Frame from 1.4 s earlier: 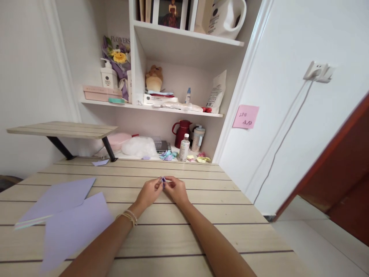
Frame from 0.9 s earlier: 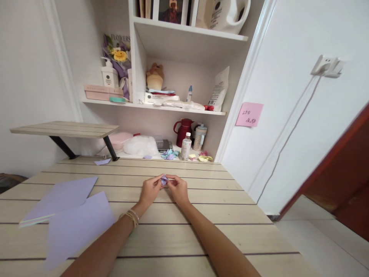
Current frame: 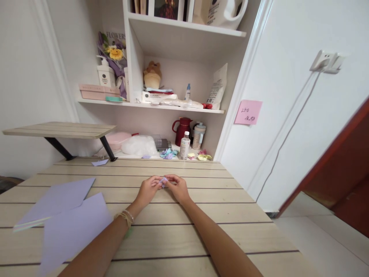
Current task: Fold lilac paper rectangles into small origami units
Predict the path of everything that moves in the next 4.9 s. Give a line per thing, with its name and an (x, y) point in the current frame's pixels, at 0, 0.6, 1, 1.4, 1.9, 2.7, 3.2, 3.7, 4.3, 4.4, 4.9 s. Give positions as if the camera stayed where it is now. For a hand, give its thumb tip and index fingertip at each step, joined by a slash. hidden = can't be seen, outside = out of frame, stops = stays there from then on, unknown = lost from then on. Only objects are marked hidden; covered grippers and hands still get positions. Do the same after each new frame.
left hand: (164, 185)/(163, 181) (162, 182)/(165, 181) (164, 185)/(167, 180) (162, 183)/(165, 184) (161, 182)/(163, 182) (160, 179)/(161, 174) (162, 184)/(162, 175) (165, 187)/(164, 180) (164, 184)/(163, 181) (164, 183)/(163, 182) (159, 181)/(156, 175)

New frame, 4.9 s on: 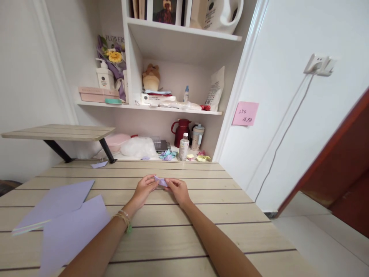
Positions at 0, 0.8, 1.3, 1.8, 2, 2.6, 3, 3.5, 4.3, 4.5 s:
lilac paper sheet: (74, 230) (74, 230) (74, 230) (74, 230) (74, 230) (74, 230) (75, 227) (155, 181) (164, 185) (158, 188)
left hand: (158, 182)/(156, 177) (163, 187)/(164, 180) (161, 189)/(163, 182) (157, 184)/(157, 180) (158, 182)/(157, 178) (144, 207)/(142, 191) (86, 237)/(87, 222) (144, 177)/(148, 176) (159, 188)/(158, 183) (158, 186)/(160, 184)
right hand: (167, 181)/(164, 180) (166, 186)/(166, 181) (167, 187)/(166, 184) (160, 194)/(160, 188) (169, 183)/(168, 182) (233, 180)/(251, 183) unknown

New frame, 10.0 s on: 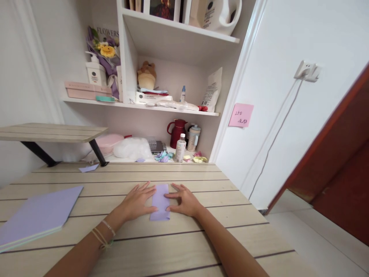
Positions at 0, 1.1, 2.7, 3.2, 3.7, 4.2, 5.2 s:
lilac paper sheet: (160, 202) (161, 204) (159, 197) (161, 191) (157, 179) (160, 192) (164, 186)
left hand: (156, 211)/(158, 191) (159, 210)/(168, 197) (158, 209)/(161, 202) (152, 204)/(161, 199) (147, 200)/(154, 182) (153, 197)/(155, 192) (159, 197)/(157, 196)
right hand: (168, 214)/(165, 197) (171, 220)/(168, 182) (221, 258)/(222, 251) unknown

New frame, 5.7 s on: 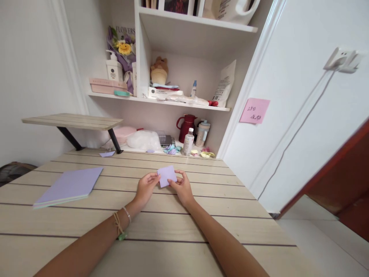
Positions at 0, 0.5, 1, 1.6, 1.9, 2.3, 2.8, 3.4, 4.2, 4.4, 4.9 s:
left hand: (162, 177)/(160, 176) (162, 178)/(163, 179) (161, 178)/(162, 178) (160, 177)/(159, 178) (161, 177)/(160, 178) (161, 177)/(159, 179) (162, 178)/(159, 180) (167, 182)/(166, 179) (166, 183)/(168, 183) (165, 182)/(167, 182) (163, 179)/(165, 181)
right hand: (170, 181)/(175, 173) (173, 178)/(178, 171) (167, 184)/(172, 172) (167, 185)/(172, 175) (167, 185)/(168, 179) (171, 180)/(172, 184) (174, 177)/(175, 181) (177, 175)/(177, 179) (175, 181)/(176, 170) stops

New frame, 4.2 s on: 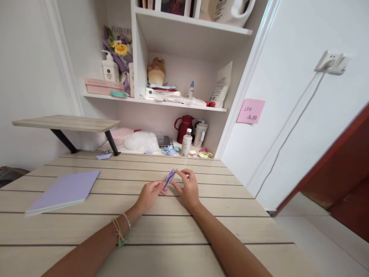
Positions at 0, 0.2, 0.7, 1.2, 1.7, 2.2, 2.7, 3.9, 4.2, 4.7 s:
left hand: (166, 185)/(168, 185) (164, 184)/(167, 184) (162, 181)/(164, 183) (161, 181)/(160, 180) (162, 183)/(161, 180) (169, 192)/(169, 183) (165, 185)/(166, 183) (170, 189)/(169, 189) stops
right hand: (174, 182)/(176, 171) (174, 183)/(175, 172) (173, 184)/(175, 171) (171, 188)/(168, 184) (171, 187)/(172, 185) (174, 181)/(176, 183) (173, 191)/(172, 186) (175, 182)/(178, 173) (174, 183)/(177, 174) (172, 184)/(176, 175)

